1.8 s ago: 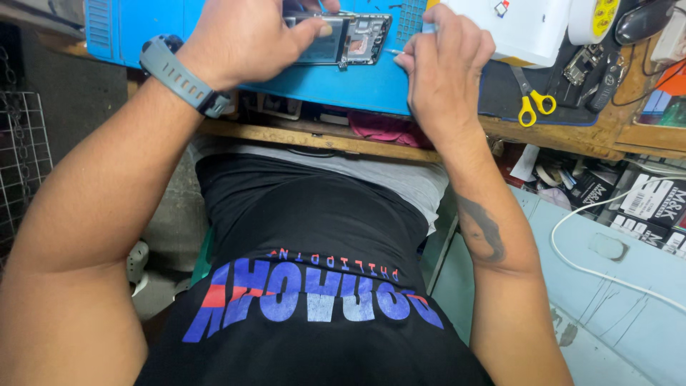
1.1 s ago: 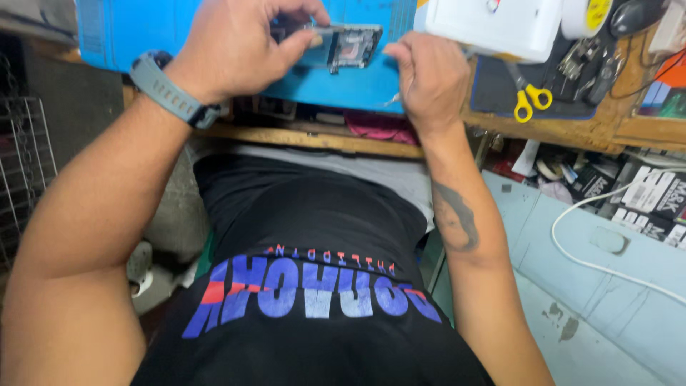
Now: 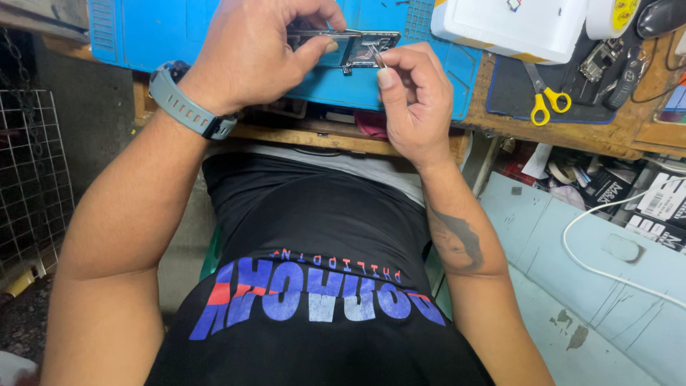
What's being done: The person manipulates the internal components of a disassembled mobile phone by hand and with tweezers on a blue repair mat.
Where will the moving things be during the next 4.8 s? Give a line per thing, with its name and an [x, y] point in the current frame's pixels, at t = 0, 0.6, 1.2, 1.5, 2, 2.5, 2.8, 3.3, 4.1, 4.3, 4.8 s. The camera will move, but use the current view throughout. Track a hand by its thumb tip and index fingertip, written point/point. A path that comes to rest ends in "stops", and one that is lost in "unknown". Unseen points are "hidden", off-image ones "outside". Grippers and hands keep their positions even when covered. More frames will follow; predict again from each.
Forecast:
curved metal tweezers: [381, 62] [376, 68] [374, 67] [374, 67] [376, 69] [375, 73] [374, 75] [411, 66] hidden hidden hidden
left hand: [324, 48]/[330, 29] [323, 48]/[331, 31] [324, 47]/[332, 34] [325, 47]/[333, 34] [323, 48]/[332, 38] [325, 52]/[331, 43] [325, 51]/[331, 45] [315, 61]/[330, 52] [309, 63]/[330, 52] [309, 63]/[331, 52] [315, 62]/[324, 54]
right hand: [383, 72]/[383, 62] [360, 61]/[367, 56] [358, 58]/[363, 53] [357, 59]/[362, 54] [360, 61]/[355, 48] [358, 67]/[353, 52] [357, 65]/[352, 50] [409, 78]/[413, 64] [387, 63]/[359, 52] [385, 64]/[358, 51] [385, 67]/[360, 60]

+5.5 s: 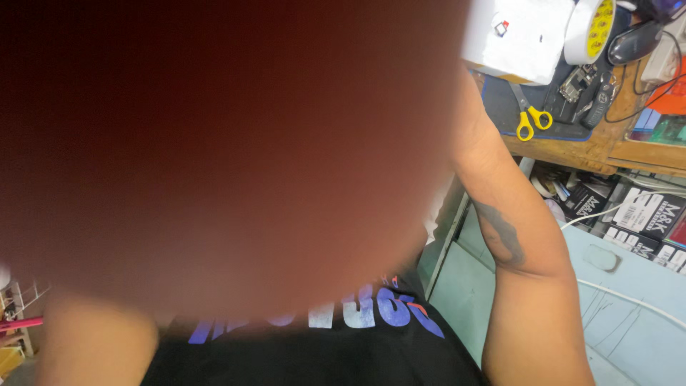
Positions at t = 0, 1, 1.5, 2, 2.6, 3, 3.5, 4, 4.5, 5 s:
disassembled mobile phone: hidden [333, 70] [333, 71] [336, 69] [338, 45] [342, 45] [341, 51] [335, 41] [342, 46] [342, 46]
left hand: [335, 77]/[339, 63] [332, 57]/[329, 29] [332, 56]/[335, 36] [327, 55]/[331, 37] [333, 44]/[332, 21] [337, 45]/[336, 20] [332, 47]/[332, 27] [329, 35]/[329, 16] [338, 39]/[332, 24] [334, 40]/[336, 24]
right hand: [368, 51]/[347, 34] [376, 63]/[362, 45] [372, 62]/[363, 48] [385, 60]/[365, 46] [352, 32]/[361, 17] [353, 34]/[362, 16] [359, 26]/[366, 13] [359, 30]/[365, 11] [359, 29]/[370, 14] [353, 29]/[366, 14]

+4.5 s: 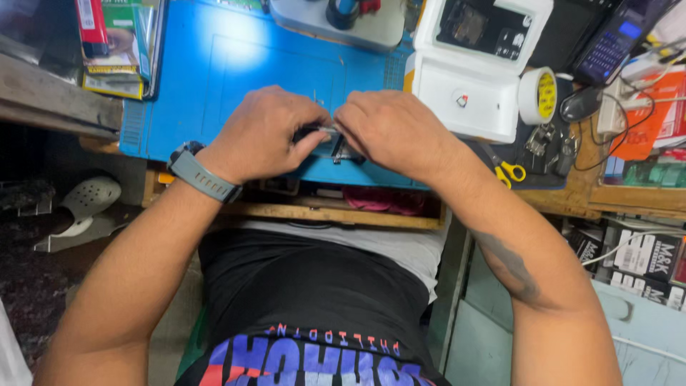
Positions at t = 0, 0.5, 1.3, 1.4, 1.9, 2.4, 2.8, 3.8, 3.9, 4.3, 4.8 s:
curved metal tweezers: hidden hidden hidden hidden hidden [387, 138] [396, 123] [395, 125] [383, 120] [426, 139] [426, 139]
right hand: [342, 131]/[350, 120] [338, 130]/[348, 120] [334, 135]/[342, 124] [334, 132]/[345, 126] [338, 125]/[345, 124] [409, 122]/[400, 113] [417, 149]/[413, 138] [399, 154]/[396, 143] [387, 147]/[386, 138] [367, 129]/[362, 117] [368, 126]/[367, 101]

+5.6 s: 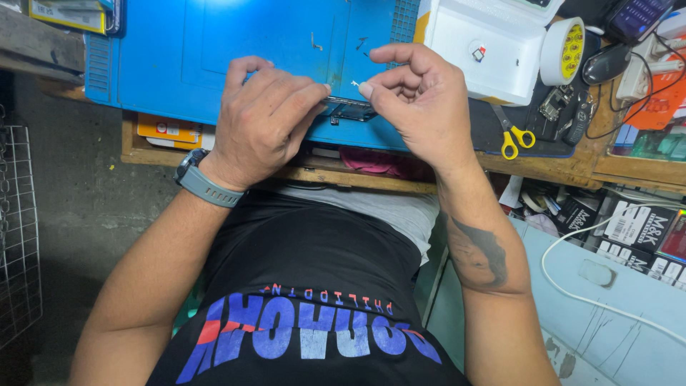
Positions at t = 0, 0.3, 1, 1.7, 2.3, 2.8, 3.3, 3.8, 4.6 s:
tiny silver phone side button: [355, 84] [356, 77] [330, 94] [327, 92] [327, 93] [326, 93] [352, 94] [339, 102] hidden
left hand: [320, 105]/[322, 94] [320, 103]/[322, 92] [328, 102]/[318, 95] [317, 91]/[312, 98] [316, 88]/[313, 95] [317, 86]/[313, 95] [330, 113]/[317, 91] stops
right hand: [367, 89]/[375, 56] [371, 85]/[376, 53] [341, 99]/[346, 54] [346, 100]/[340, 89] [344, 95]/[336, 93] [341, 97]/[336, 93] [361, 98]/[367, 92] [352, 108]/[359, 102] [349, 110]/[356, 102]

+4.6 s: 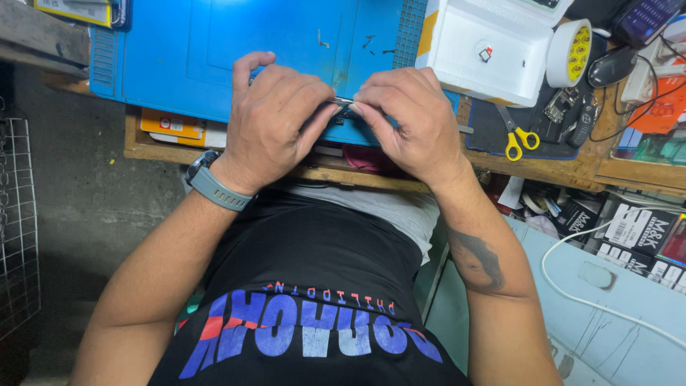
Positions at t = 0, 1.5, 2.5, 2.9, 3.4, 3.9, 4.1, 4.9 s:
left hand: [332, 108]/[326, 101] [320, 97]/[336, 91] [330, 105]/[330, 94] [335, 101]/[334, 98] [339, 98]/[330, 97] [341, 90]/[338, 90] [343, 88]/[338, 88] [341, 94]/[337, 92]
right hand: [355, 108]/[363, 100] [372, 97]/[367, 87] [358, 97]/[367, 93] [357, 99]/[365, 91] [372, 106]/[369, 93] [372, 104]/[369, 93] [372, 104]/[371, 93] [376, 111]/[361, 96]

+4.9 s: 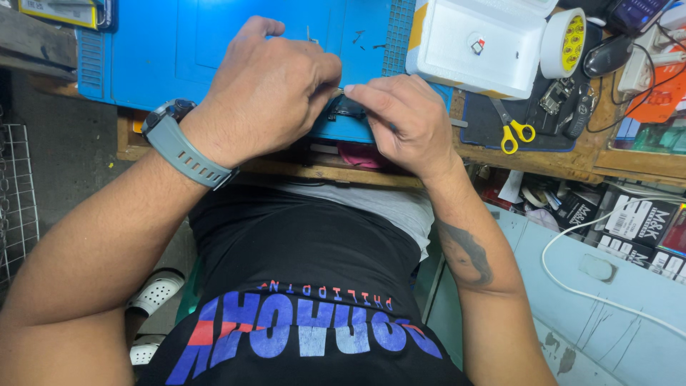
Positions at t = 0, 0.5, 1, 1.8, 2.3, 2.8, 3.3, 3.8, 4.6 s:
disassembled mobile phone: [339, 104] [334, 101] [335, 101] [329, 99] [327, 101] [327, 85] stops
curved metal tweezers: [457, 122] [457, 122] [457, 122] [457, 122] [457, 122] [457, 122] [398, 96] [455, 124] [455, 124]
left hand: [330, 88]/[327, 86] [322, 97]/[321, 84] [321, 98]/[324, 88] [320, 97]/[318, 83] [321, 105]/[323, 87] [316, 88]/[312, 75] [319, 81]/[318, 63] [328, 75]/[314, 71] [326, 82]/[315, 75]
right hand: [367, 105]/[351, 90] [366, 102]/[351, 91] [367, 103]/[352, 90] [352, 101]/[342, 89] [352, 104]/[345, 90] [385, 89]/[400, 66] [389, 103]/[399, 91] [348, 72]/[347, 63] [342, 73]/[344, 69]

